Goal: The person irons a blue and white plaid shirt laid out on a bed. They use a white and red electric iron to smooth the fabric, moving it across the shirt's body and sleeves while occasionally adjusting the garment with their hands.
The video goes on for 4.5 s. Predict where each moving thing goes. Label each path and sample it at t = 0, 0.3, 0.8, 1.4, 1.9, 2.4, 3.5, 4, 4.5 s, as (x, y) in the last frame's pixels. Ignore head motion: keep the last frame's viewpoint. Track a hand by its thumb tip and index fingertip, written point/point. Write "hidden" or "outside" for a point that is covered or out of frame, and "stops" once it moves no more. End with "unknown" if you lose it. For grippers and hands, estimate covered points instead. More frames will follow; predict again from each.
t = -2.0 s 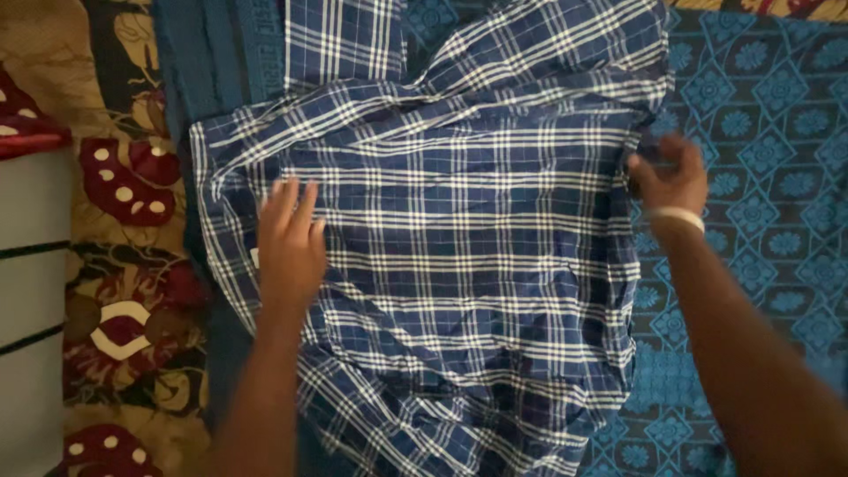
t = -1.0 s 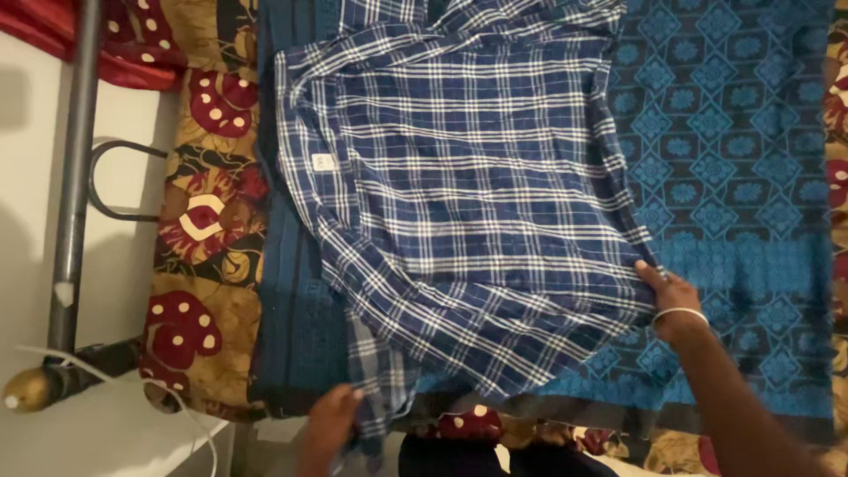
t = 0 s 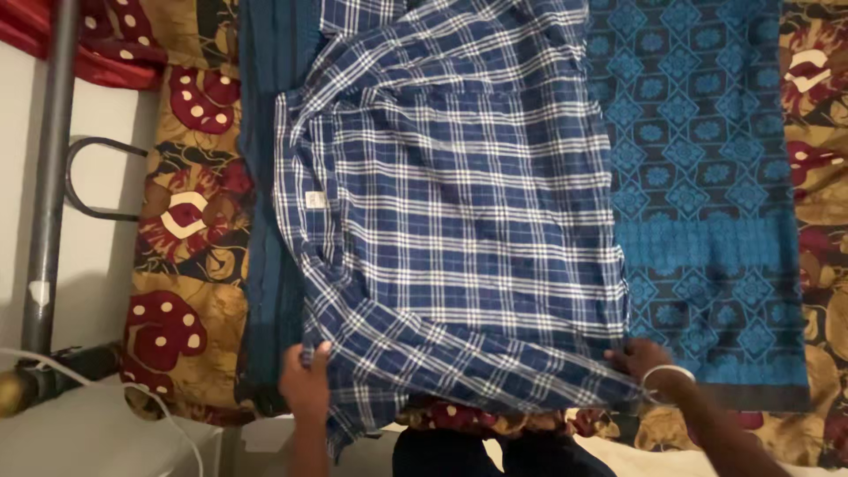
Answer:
blue and white plaid shirt: (457, 199) (453, 213) (450, 192) (439, 184) (445, 159) (391, 154) stops
left hand: (327, 345)/(309, 351) (305, 387)/(299, 393) (307, 246)/(303, 235) (333, 115)/(319, 119) (358, 99)/(334, 84) (490, 317)/(495, 295) (281, 415)/(258, 392) (8, 454)/outside outside
right hand: (603, 348)/(624, 356) (600, 352)/(612, 357) (606, 256)/(627, 263) (563, 103)/(578, 102) (570, 86)/(597, 66) (575, 188)/(609, 159) (499, 269)/(503, 245) outside outside

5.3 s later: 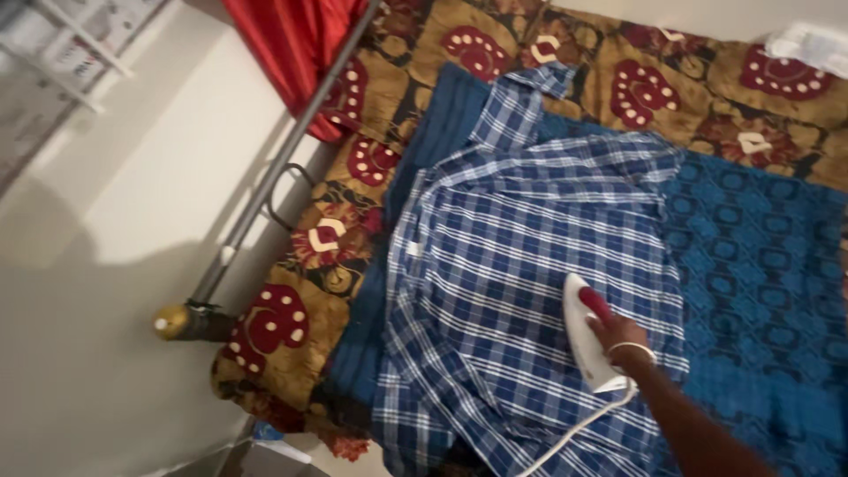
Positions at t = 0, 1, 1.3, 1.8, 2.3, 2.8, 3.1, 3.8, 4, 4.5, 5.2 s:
white and red electric iron: (592, 331) (615, 271) (573, 270) (494, 247) (484, 252) (487, 217) (494, 220) (602, 243) (606, 249) (581, 280) (650, 257)
left hand: (434, 457)/(433, 458) (421, 291)/(392, 273) (415, 303)/(381, 284) (420, 293)/(389, 285) (414, 237)/(397, 232) (404, 227)/(401, 223) (412, 230)/(407, 221) (480, 294)/(482, 254) (479, 301)/(482, 260) (468, 287)/(469, 261) (394, 354)/(374, 297)
right hand: (587, 316)/(599, 323) (609, 263)/(629, 265) (569, 267)/(581, 260) (501, 250)/(509, 229) (489, 252)/(489, 235) (488, 216)/(491, 199) (490, 215)/(501, 197) (596, 245)/(620, 231) (600, 250)/(623, 240) (586, 288)/(601, 276) (640, 257)/(659, 242)

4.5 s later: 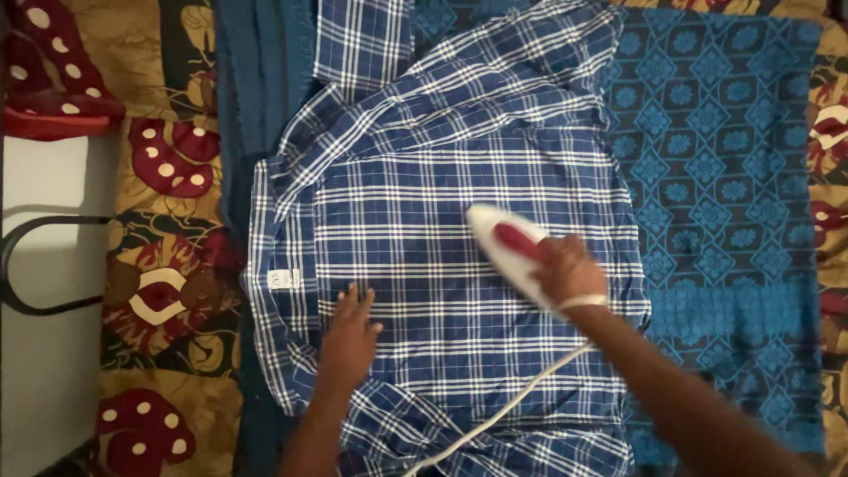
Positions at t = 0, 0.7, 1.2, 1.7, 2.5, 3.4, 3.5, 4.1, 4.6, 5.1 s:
white and red electric iron: (519, 254) (596, 195) (388, 302) (379, 185) (375, 305) (463, 427) (462, 393) (512, 278) (604, 309) (607, 273)
left hand: (378, 323)/(368, 285) (317, 432)/(256, 378) (316, 447)/(256, 385) (317, 450)/(262, 387) (315, 432)/(268, 383) (330, 447)/(269, 389) (330, 439)/(263, 386) (329, 441)/(266, 380) (324, 442)/(261, 380) (327, 436)/(256, 377)
right hand: (531, 274)/(544, 248) (588, 205)/(606, 172) (412, 315)/(400, 289) (376, 196)/(382, 153) (396, 313)/(390, 290) (479, 444)/(472, 424) (480, 402)/(478, 385) (532, 292)/(530, 267) (615, 335)/(638, 313) (607, 293)/(629, 261)

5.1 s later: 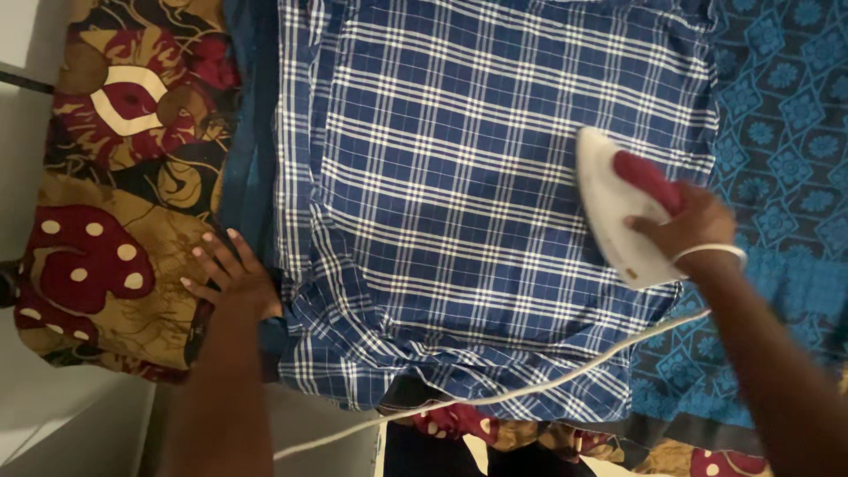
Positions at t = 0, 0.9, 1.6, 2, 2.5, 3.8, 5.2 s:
white and red electric iron: (632, 205) (414, 67) (319, 192) (391, 259) (514, 102) (608, 155) (645, 194)
left hand: (291, 310)/(227, 230) (272, 308)/(228, 241) (271, 320)/(226, 242) (273, 310)/(228, 236) (272, 314)/(222, 236) (277, 302)/(209, 228) (664, 207)/(654, 157)
right hand: (626, 224)/(658, 199) (410, 71)/(428, 17) (326, 217)/(343, 174) (406, 281)/(400, 253) (514, 114)/(531, 76) (612, 167)/(631, 142) (654, 242)/(649, 270)

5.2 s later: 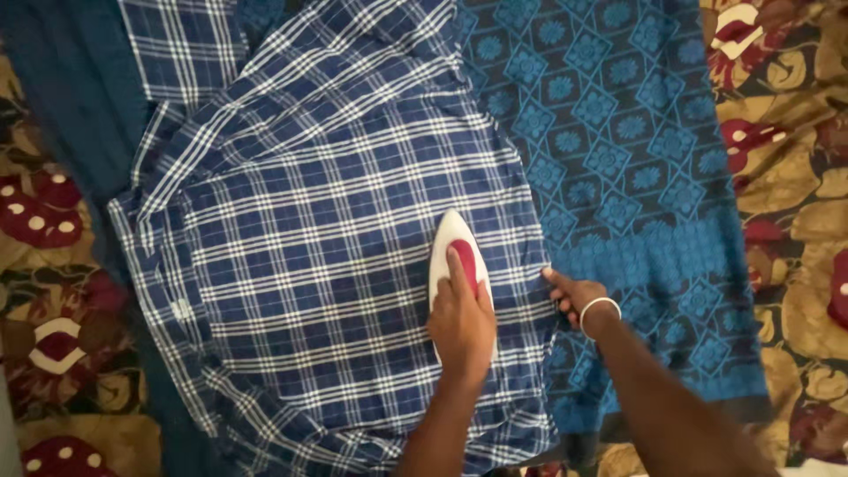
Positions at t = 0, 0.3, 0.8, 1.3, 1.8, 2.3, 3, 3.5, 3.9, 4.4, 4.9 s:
white and red electric iron: (460, 281) (453, 157) (500, 203) (510, 190) (516, 273) (519, 264) (526, 231) (546, 259) (547, 300) (542, 319) (537, 326)
left hand: (485, 281)/(449, 248) (470, 144)/(435, 115) (524, 193)/(499, 151) (532, 174)/(511, 132) (533, 265)/(512, 222) (539, 256)/(516, 214) (547, 218)/(527, 175) (568, 252)/(549, 205) (571, 298)/(551, 251) (570, 317)/(550, 268) (567, 327)/(554, 275)
right hand: (549, 274)/(559, 299) (546, 273)/(557, 299) (547, 269)/(557, 295) (551, 266)/(561, 291) (543, 223)/(550, 232) (533, 220)/(537, 213) (543, 228)/(545, 220) (569, 267)/(569, 267) (561, 293)/(560, 289) (563, 313)/(555, 303) (567, 317)/(559, 302)

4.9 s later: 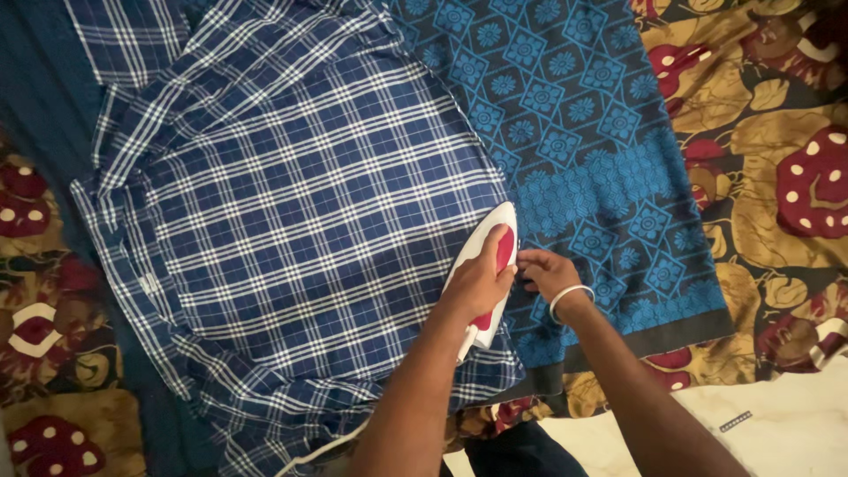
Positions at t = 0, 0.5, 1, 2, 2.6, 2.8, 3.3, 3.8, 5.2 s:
white and red electric iron: (485, 273) (473, 283) (435, 260) (468, 274) (357, 330) (373, 261) (223, 376) (162, 249) (130, 312)
left hand: (512, 270)/(498, 223) (455, 267)/(449, 244) (420, 463)/(410, 466) outside outside (336, 473)/(337, 453) (104, 345)/(69, 339) (99, 290)/(89, 290) (71, 324)/(54, 315)
right hand: (527, 270)/(521, 257) (485, 308)/(493, 304) (444, 272)/(450, 265) (470, 293)/(478, 270) (384, 338)/(375, 315) (384, 275)/(386, 241) (243, 381)/(221, 370) (165, 261)/(177, 229) (140, 333)/(151, 299)

